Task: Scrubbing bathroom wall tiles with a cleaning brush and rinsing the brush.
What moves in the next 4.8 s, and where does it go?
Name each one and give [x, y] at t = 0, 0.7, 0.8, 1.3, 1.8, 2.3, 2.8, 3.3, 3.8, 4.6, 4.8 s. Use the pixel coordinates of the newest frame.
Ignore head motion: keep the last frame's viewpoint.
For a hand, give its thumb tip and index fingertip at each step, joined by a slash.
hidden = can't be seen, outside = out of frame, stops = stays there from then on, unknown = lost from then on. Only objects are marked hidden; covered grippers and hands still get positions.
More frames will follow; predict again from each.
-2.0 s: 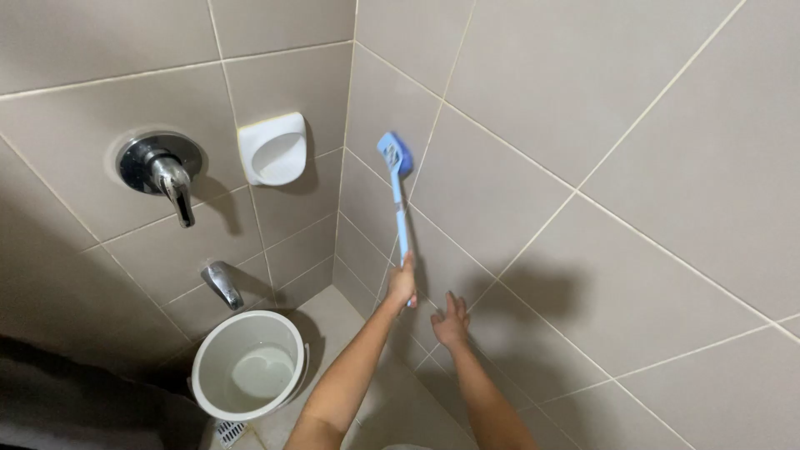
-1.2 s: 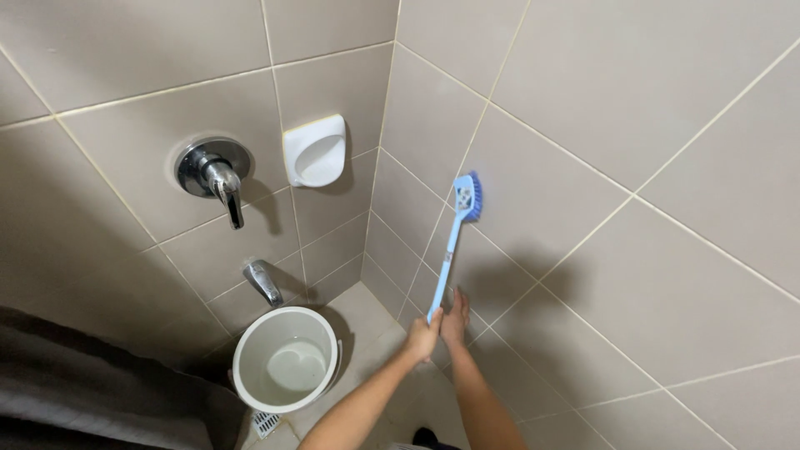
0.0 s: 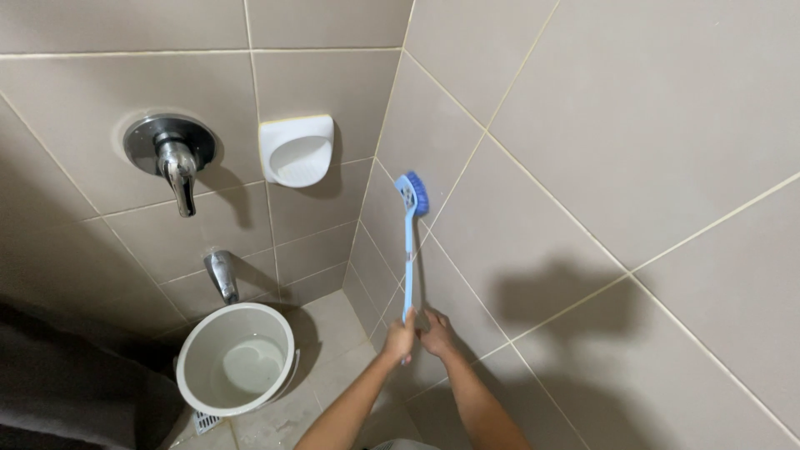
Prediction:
blue long-handled scrub brush: [410, 255] [400, 249] [400, 246] [414, 239] [412, 224] [409, 222] [421, 227] [426, 251] [437, 268] [418, 281] [414, 265]
left hand: [411, 301]/[414, 321] [406, 302]/[411, 323] [405, 300]/[409, 321] [419, 307]/[420, 309] [426, 170]/[414, 145] [422, 160]/[404, 138] [425, 165]/[408, 149] [429, 187]/[416, 173] [419, 243]/[420, 232] [403, 316]/[403, 331] [414, 329]/[424, 344]
right hand: [415, 330]/[426, 306] [427, 306]/[433, 291] [426, 288]/[431, 276] [410, 264]/[421, 236] [408, 248]/[419, 227] [405, 253]/[414, 229] [418, 261]/[428, 232] [423, 282]/[434, 254] [439, 295]/[445, 273] [420, 301]/[419, 290] [413, 286]/[413, 271]

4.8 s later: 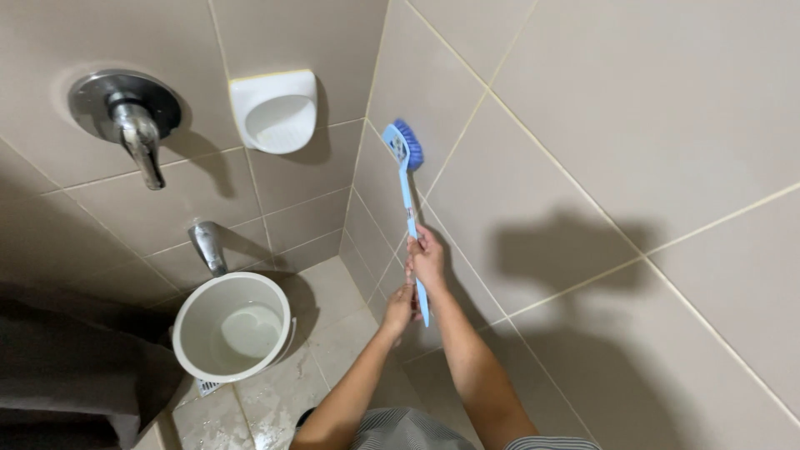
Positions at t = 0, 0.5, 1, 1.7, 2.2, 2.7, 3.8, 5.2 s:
blue long-handled scrub brush: [410, 216] [384, 194] [378, 184] [369, 211] [351, 177] [364, 198] [387, 236] [374, 223]
left hand: [409, 283]/[420, 298] [382, 238]/[394, 258] [378, 226]/[388, 250] [376, 256]/[382, 275] [362, 217]/[363, 238] [372, 236]/[383, 252] [392, 293]/[400, 309] [389, 271]/[384, 278]
right hand: [408, 238]/[410, 223] [398, 244]/[394, 236] [400, 273]/[400, 272] [391, 274]/[390, 274] [389, 283]/[392, 276] [391, 293]/[395, 285] [399, 290]/[394, 289] [379, 281]/[372, 276]

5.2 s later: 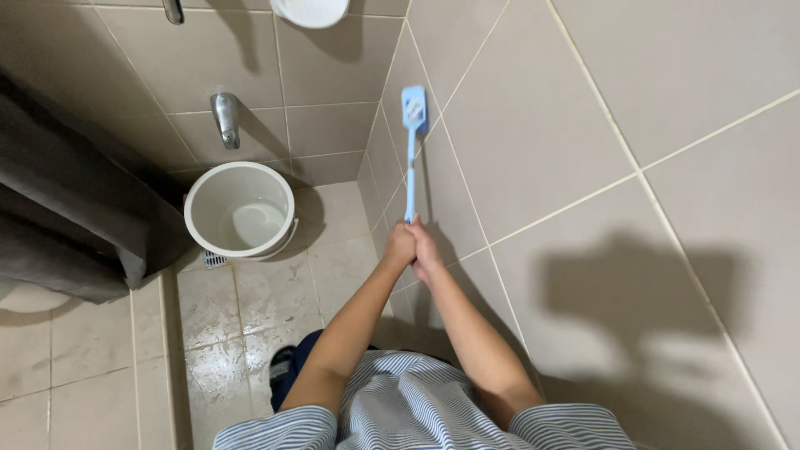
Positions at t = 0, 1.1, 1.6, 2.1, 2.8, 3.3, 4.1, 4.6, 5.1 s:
blue long-handled scrub brush: [411, 166] [445, 209] [441, 221] [442, 228] [448, 187] [441, 198] [433, 184] [445, 166] [449, 139]
left hand: [417, 219]/[410, 226] [385, 276]/[379, 248] [378, 282]/[370, 256] [375, 284]/[366, 259] [369, 289]/[361, 263] [365, 288]/[355, 263] [365, 291]/[354, 266] [354, 291]/[343, 268] [347, 296]/[334, 272]
right hand: [406, 224]/[399, 219] [449, 253]/[455, 258] [447, 269]/[452, 273] [447, 264]/[449, 273] [450, 241]/[453, 249] [445, 249]/[445, 259] [435, 244]/[435, 252] [438, 225]/[440, 233] [444, 200]/[447, 206]

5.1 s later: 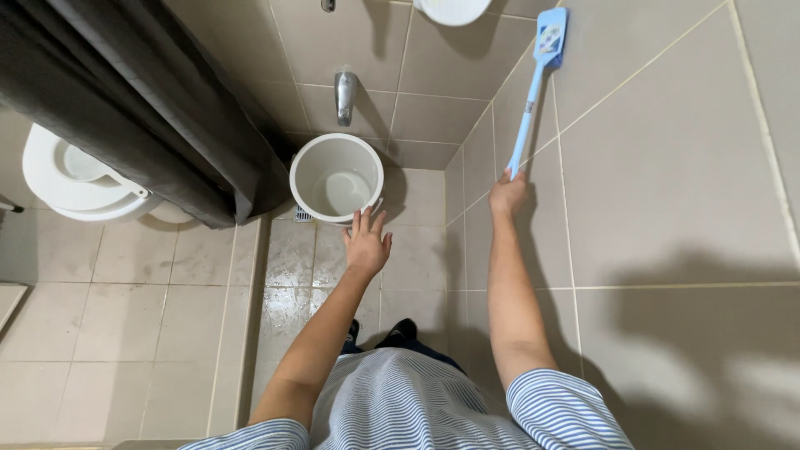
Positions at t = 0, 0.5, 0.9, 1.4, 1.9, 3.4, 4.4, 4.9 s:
blue long-handled scrub brush: [530, 104] [517, 124] [493, 169] [485, 195] [491, 197] [77, 205] [48, 178] [43, 170]
left hand: [389, 236]/[382, 212] [382, 244]/[378, 220] [384, 245]/[379, 222] [385, 246]/[381, 224] [376, 247]/[373, 225] [132, 301]/[111, 292] [85, 302]/[65, 294] [40, 319]/[7, 313]
right hand: [508, 169]/[509, 176] [509, 177]/[513, 182] [488, 211]/[485, 220] [480, 243]/[484, 248] [478, 249]/[481, 258] [140, 233]/[147, 221] [92, 206]/[99, 193] [97, 203]/[104, 189]

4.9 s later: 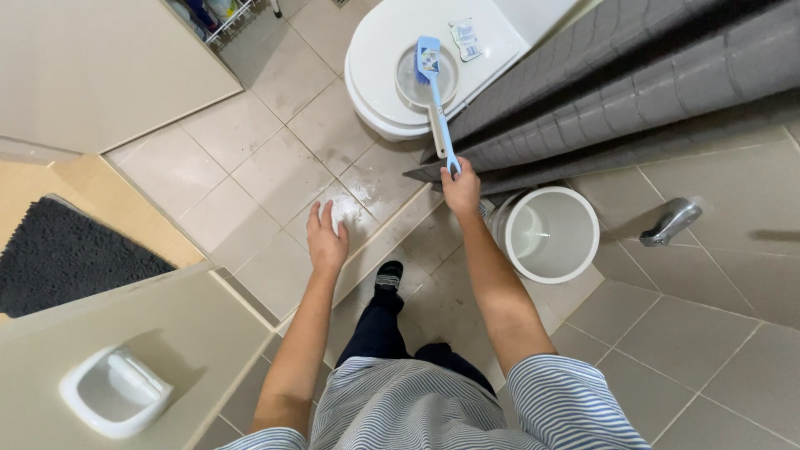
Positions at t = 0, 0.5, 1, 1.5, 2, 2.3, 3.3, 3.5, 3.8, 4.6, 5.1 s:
blue long-handled scrub brush: [439, 110] [469, 184] [630, 336] outside outside outside outside outside [727, 431] outside [773, 428]
left hand: [340, 224]/[328, 200] [377, 248]/[369, 227] [483, 300]/[487, 278] [544, 354]/[554, 337] [548, 364]/[557, 348] [545, 361]/[555, 346] [546, 351]/[554, 338] [552, 356]/[562, 342] [554, 364]/[564, 349] stops
right hand: [442, 169]/[455, 160] [478, 267]/[495, 254] [574, 398]/[597, 400] outside outside outside outside outside outside outside [686, 449]/[715, 446]

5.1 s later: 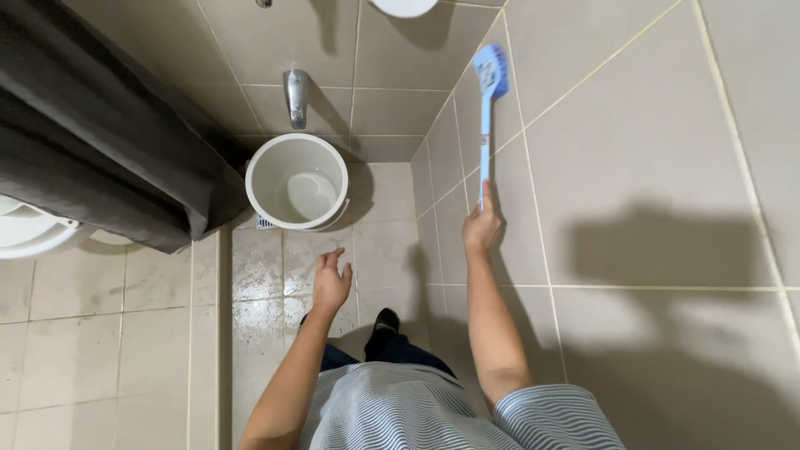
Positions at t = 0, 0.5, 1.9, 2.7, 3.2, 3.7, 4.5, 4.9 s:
blue long-handled scrub brush: [485, 136] [486, 150] [454, 196] [450, 176] [454, 196] [468, 203] [597, 118] [564, 144]
left hand: [348, 265]/[342, 249] [353, 263]/[346, 242] [359, 256]/[350, 236] [355, 260]/[348, 241] [359, 255]/[353, 236] [357, 258]/[352, 238] [353, 257]/[350, 236] [370, 265]/[369, 245]
right hand: [476, 209]/[484, 186] [472, 224]/[485, 200] [452, 242]/[458, 248] [451, 212]/[460, 218] [447, 244]/[451, 253] [455, 258]/[459, 262] [542, 200]/[535, 208] [531, 222]/[525, 227]

